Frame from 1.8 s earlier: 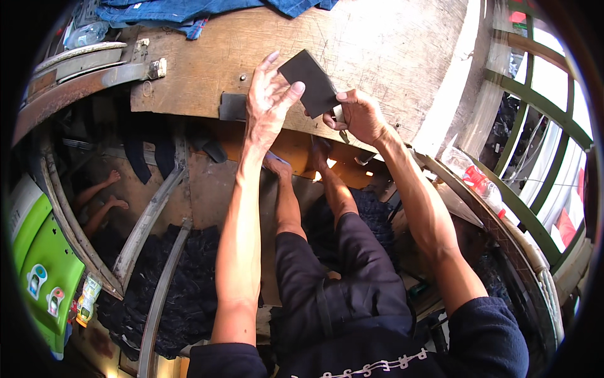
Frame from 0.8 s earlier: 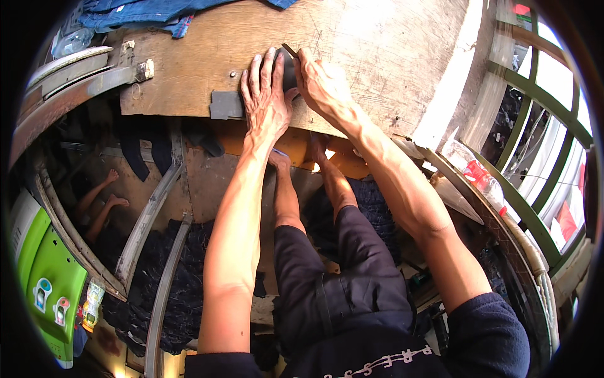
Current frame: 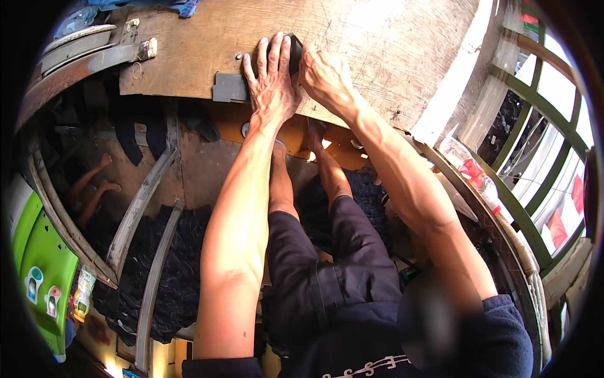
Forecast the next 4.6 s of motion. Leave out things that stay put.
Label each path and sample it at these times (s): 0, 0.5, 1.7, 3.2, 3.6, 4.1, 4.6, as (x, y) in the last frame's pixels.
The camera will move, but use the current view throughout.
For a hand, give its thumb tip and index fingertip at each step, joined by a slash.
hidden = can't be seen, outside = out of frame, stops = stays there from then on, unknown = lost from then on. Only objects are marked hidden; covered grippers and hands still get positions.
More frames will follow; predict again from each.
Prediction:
thin metal cutter blade: (299, 43) (306, 54) (319, 83) (301, 45) (314, 67) (322, 58) (299, 39)
right hand: (303, 65)/(308, 57) (308, 72)/(314, 69) (323, 106)/(327, 100) (302, 63)/(308, 60) (316, 85)/(321, 84) (326, 77)/(330, 80) (303, 55)/(307, 56)

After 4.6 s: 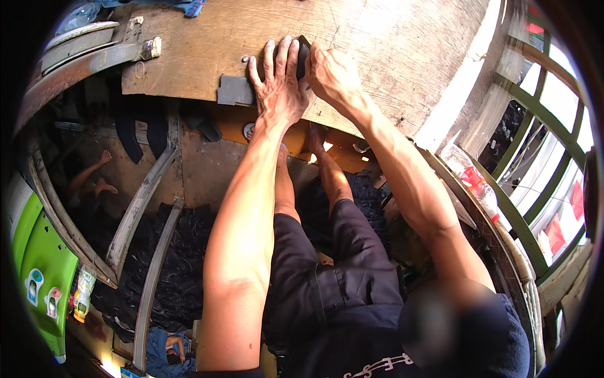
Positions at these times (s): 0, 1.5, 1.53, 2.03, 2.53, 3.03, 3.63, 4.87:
large dark gray rectangular sheet: (301, 59) (296, 68) (295, 68) (305, 67) (310, 78) (210, 215) (156, 316) (158, 311)
small dark gray rectangular sheet: (236, 91) (236, 91) (236, 91) (254, 86) (251, 101) (198, 295) hidden hidden
thin metal cutter blade: (307, 43) (313, 54) (313, 54) (313, 54) (313, 54) (313, 54) (313, 54) hidden
left hand: (300, 79)/(295, 42) (249, 91)/(196, 76) (253, 95)/(198, 79) (264, 90)/(218, 71) (246, 91)/(232, 81) (190, 230)/(171, 210) (150, 321)/(140, 308) (156, 322)/(154, 312)
right hand: (310, 59)/(314, 61) (292, 94)/(323, 69) (291, 93)/(323, 68) (294, 92)/(318, 75) (330, 90)/(338, 78) (219, 216)/(219, 195) (159, 318)/(154, 310) (42, 124)/(45, 107)

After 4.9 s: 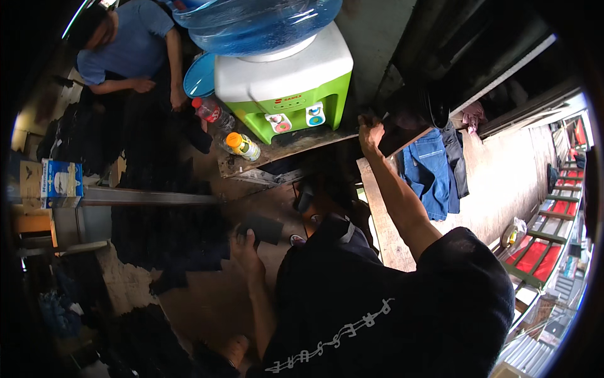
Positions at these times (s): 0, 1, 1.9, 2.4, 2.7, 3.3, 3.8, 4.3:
large dark gray rectangular sheet: (262, 229) (216, 247) (184, 258) (166, 235) (148, 238) (182, 348) outside outside
left hand: (250, 229)/(241, 223) (212, 250)/(207, 247) (186, 266)/(183, 267) (166, 246)/(169, 252) (156, 250)/(157, 252) (199, 350)/(199, 351) outside outside
right hand: (360, 118)/(366, 117) (223, 166)/(218, 157) (254, 19)/(264, 18) (280, 15)/(284, 15) outside (171, 323)/(171, 323) (207, 377)/(209, 375) outside

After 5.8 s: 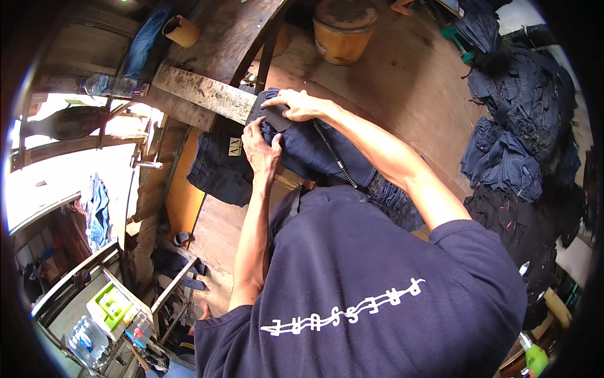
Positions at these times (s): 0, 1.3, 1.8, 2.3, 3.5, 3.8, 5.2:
rotary tool handpiece with flexible shaft: (329, 149) (323, 129) (299, 156) (312, 166) (329, 142) (331, 128) (309, 165)
left hand: (277, 135)/(263, 119) (327, 132)/(331, 124) (296, 157)/(298, 145) (302, 165)/(304, 154) (281, 128)/(262, 112) (278, 123)/(263, 108) (280, 144)/(284, 120)

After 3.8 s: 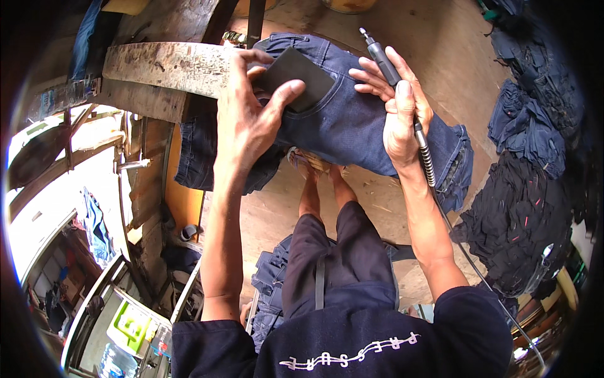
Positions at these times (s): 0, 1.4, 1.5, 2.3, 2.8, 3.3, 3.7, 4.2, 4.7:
large dark gray rectangular sheet: (295, 79) (299, 92) (299, 92) (301, 93) (302, 92) (303, 82) stops
rotary tool handpiece with flexible shaft: (398, 93) (373, 159) (373, 159) (377, 158) (380, 157) (391, 145) (389, 150) (390, 148) (393, 144)
left hand: (304, 83)/(269, 59) (310, 122)/(312, 77) (310, 124)/(312, 79) (311, 123)/(313, 78) (312, 125)/(312, 79) (328, 117)/(307, 60) (326, 118)/(305, 62) (326, 118)/(303, 65) (326, 118)/(303, 66)
right hand: (405, 81)/(388, 48) (334, 133)/(330, 117) (335, 134)/(328, 117) (337, 135)/(329, 115) (341, 133)/(335, 114) (358, 119)/(350, 96) (351, 120)/(346, 100) (353, 118)/(348, 98) (358, 118)/(353, 97)

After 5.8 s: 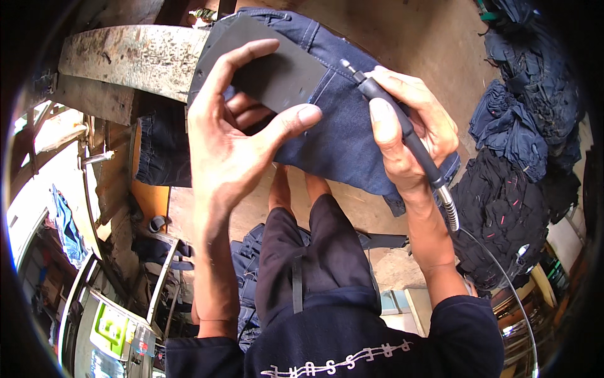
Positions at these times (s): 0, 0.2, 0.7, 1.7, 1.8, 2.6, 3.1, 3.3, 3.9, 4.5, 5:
large dark gray rectangular sheet: (276, 72) (273, 58) (274, 61) (275, 63) (275, 63) (273, 63) (271, 63) (121, 84) (124, 30) (116, 34) (116, 34)
rotary tool handpiece with flexible shaft: (407, 134) (385, 133) (378, 130) (377, 129) (375, 128) (380, 132) (442, 113) (469, 189) (444, 195) (438, 151) (477, 147)
dark blue denim shorts: (344, 128) (344, 128) (344, 128) (344, 128) (344, 128) (344, 128) (344, 128) (344, 128) (344, 128) (335, 114) (271, 95)
left hand: (318, 114)/(276, 47) (313, 97)/(270, 42) (307, 101)/(263, 44) (310, 102)/(262, 41) (310, 102)/(263, 43) (309, 105)/(264, 40) (270, 83)/(247, 45) (145, 91)/(115, 71) (142, 38)/(90, 51) (210, 70)/(151, 54) (389, 117)/(386, 69)
right hand: (370, 106)/(373, 78) (352, 105)/(353, 77) (348, 106)/(346, 80) (347, 107)/(345, 80) (346, 107)/(344, 79) (352, 105)/(351, 80) (445, 86)/(436, 53) (480, 146)/(465, 125) (433, 160)/(468, 150) (408, 122)/(428, 104) (471, 111)/(455, 97)

